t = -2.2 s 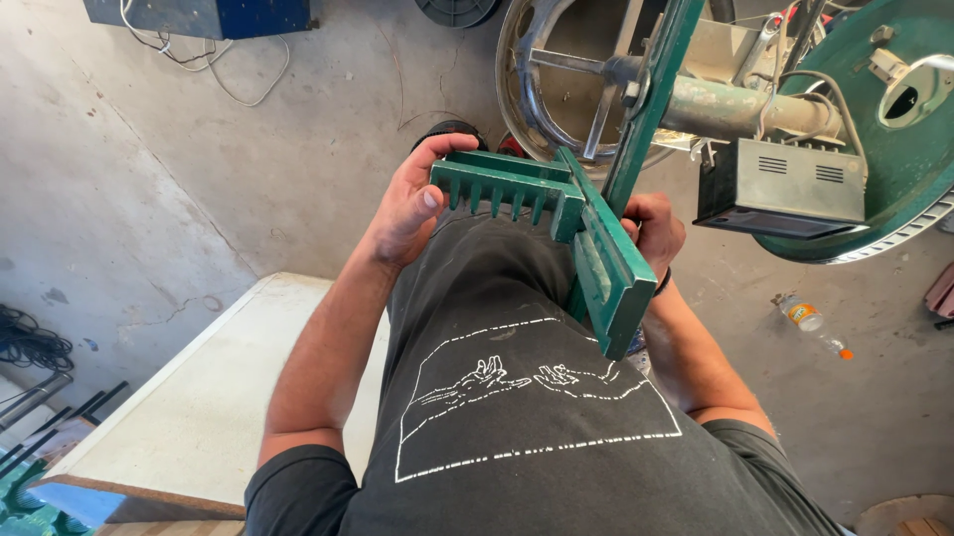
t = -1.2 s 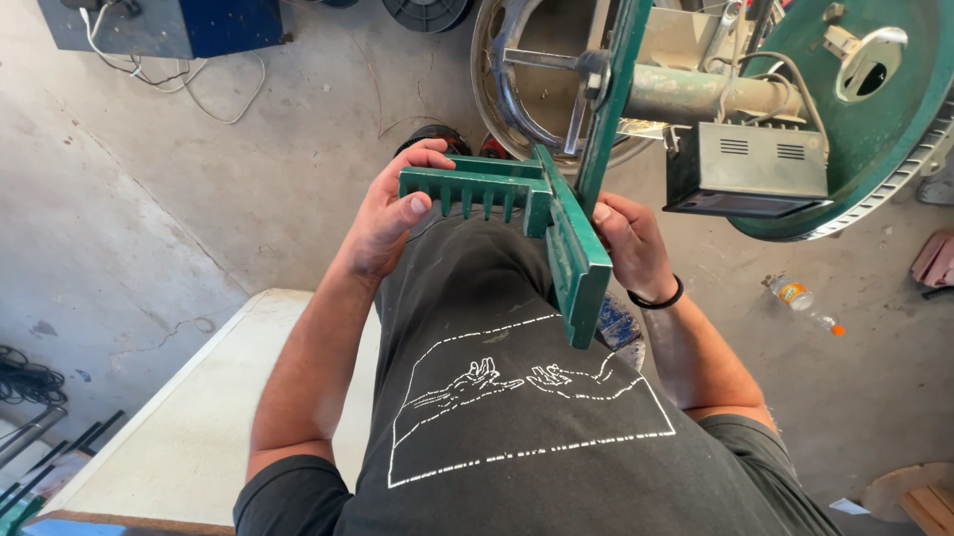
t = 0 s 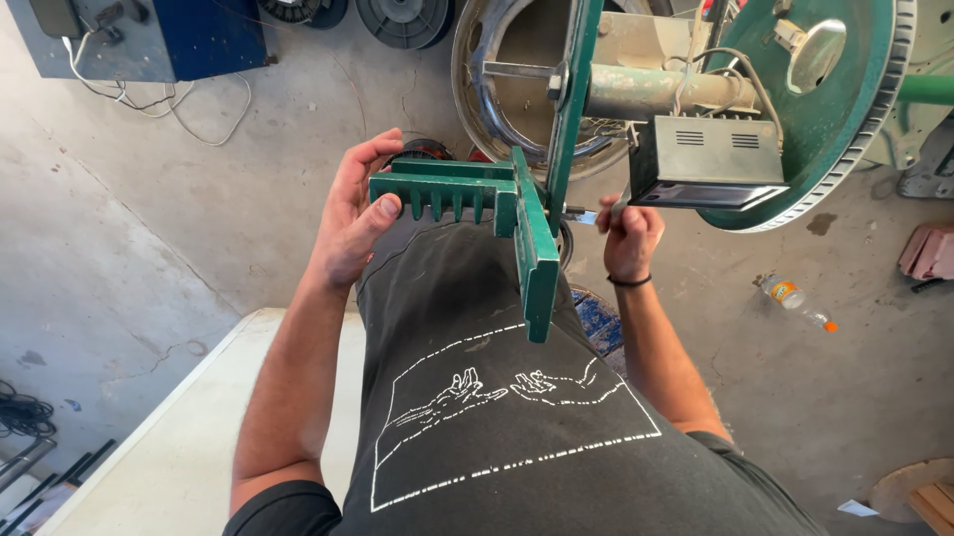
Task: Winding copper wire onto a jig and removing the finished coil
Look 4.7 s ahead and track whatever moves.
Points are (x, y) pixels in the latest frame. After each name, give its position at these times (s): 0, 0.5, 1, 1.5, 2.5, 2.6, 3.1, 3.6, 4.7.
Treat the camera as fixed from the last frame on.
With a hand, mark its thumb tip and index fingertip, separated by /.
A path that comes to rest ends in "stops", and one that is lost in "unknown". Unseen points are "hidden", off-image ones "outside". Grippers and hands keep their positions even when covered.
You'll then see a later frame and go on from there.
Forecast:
green metal winding jig: (528, 201) (538, 196) (539, 197) (525, 201) (524, 205) (524, 203) (500, 202) (547, 156) (519, 132)
metal ratchet wrench: (608, 213) (607, 234) (592, 270) (574, 223) hidden hidden hidden hidden hidden
left hand: (396, 202)/(393, 146) (478, 245)/(479, 230) (544, 235)/(546, 225) (518, 252)/(518, 245) (453, 239)/(427, 170) (450, 232)/(424, 172) (527, 369)/(537, 348) (598, 322)/(570, 302) (523, 359)/(544, 330)
right hand: (630, 207)/(620, 223) (586, 297)/(615, 308) (564, 288)/(587, 286) (589, 227)/(561, 240) (580, 200)/(575, 198) (581, 200)/(577, 200) (578, 184)/(570, 191) (544, 204)/(533, 207) (749, 164)/(737, 164)

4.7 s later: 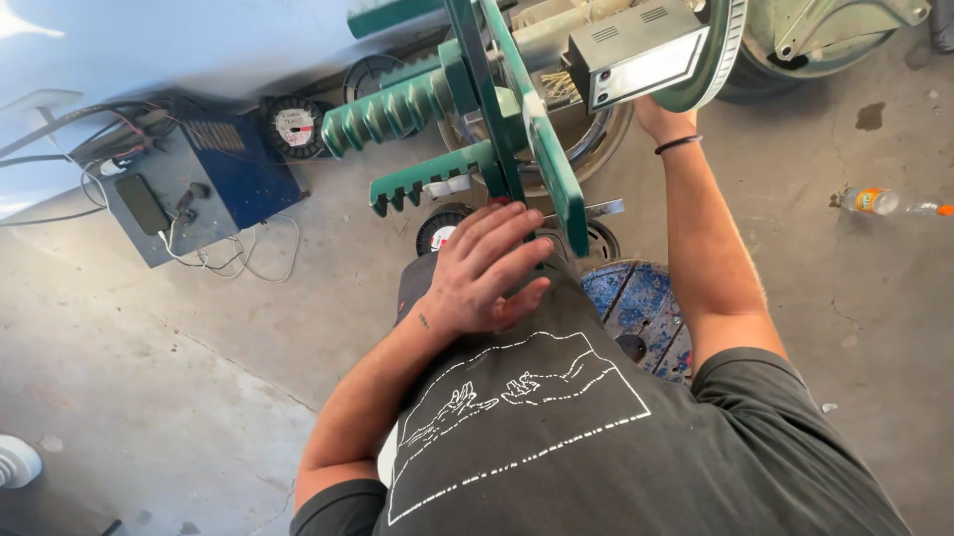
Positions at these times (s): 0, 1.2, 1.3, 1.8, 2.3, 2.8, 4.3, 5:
green metal winding jig: (484, 119) (481, 87) stops
strand of copper wire: hidden hidden hidden (242, 165) (180, 132) (316, 238) (418, 472) (465, 439)
left hand: (554, 284)/(555, 243) (413, 241)/(417, 232) (386, 240)/(390, 237) (240, 175)/(246, 176) (184, 137)/(198, 134) (289, 220)/(301, 226) (395, 406)/(384, 397) (417, 384)/(413, 385)
right hand: (708, 65)/(699, 73) (655, 134)/(628, 119) (596, 157)/(601, 159) (520, 330)/(528, 331) (446, 373)/(454, 375) (422, 372)/(429, 369) outside (505, 495)/(491, 491)

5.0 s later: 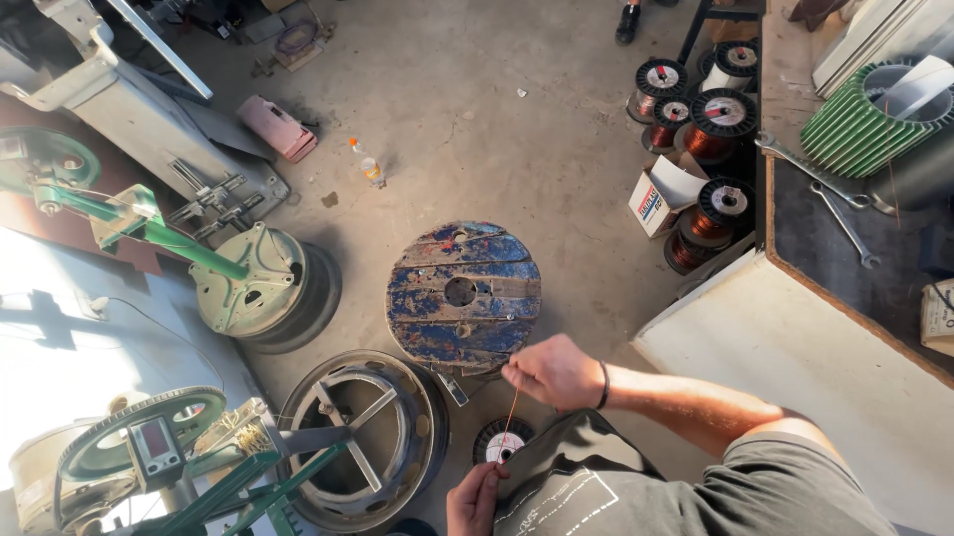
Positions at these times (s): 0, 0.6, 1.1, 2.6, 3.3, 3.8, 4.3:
strand of copper wire: (511, 412) (510, 412) (459, 428) outside (411, 418) (388, 423) (368, 427)
left hand: (493, 477)/(505, 478) (497, 456)/(510, 456) (456, 481)/(468, 480) outside (419, 443)/(434, 443) (359, 434)/(368, 447) (393, 433)/(400, 429)
right hand: (510, 366)/(531, 373) (497, 408)/(526, 419) (541, 279)/(566, 299) (423, 288)/(405, 279) (420, 280)/(392, 278) (414, 247)/(389, 252) (394, 247)/(390, 252)

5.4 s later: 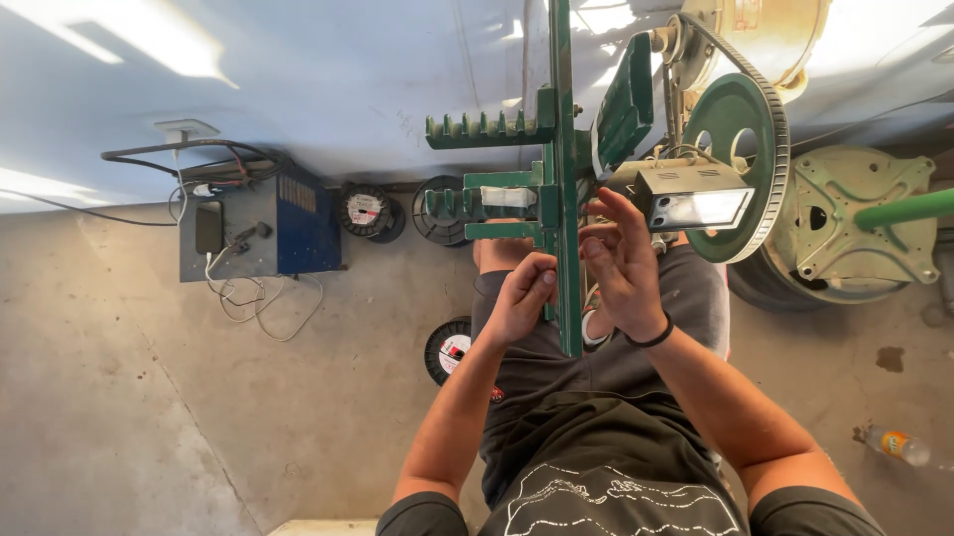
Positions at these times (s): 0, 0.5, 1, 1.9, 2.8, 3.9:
strand of copper wire: (581, 247) (584, 229) (583, 228) (577, 235) (447, 192) (458, 241)
left hand: (552, 272)/(564, 272) (551, 278)/(563, 279) (550, 274)/(562, 275) (551, 253)/(564, 250) (433, 196)/(435, 201) (457, 260)/(472, 254)
right hand: (593, 239)/(609, 190) (588, 234)/(592, 191) (582, 229)/(585, 201) (588, 229)/(587, 209) (578, 221)/(581, 205) (583, 218)/(591, 202)

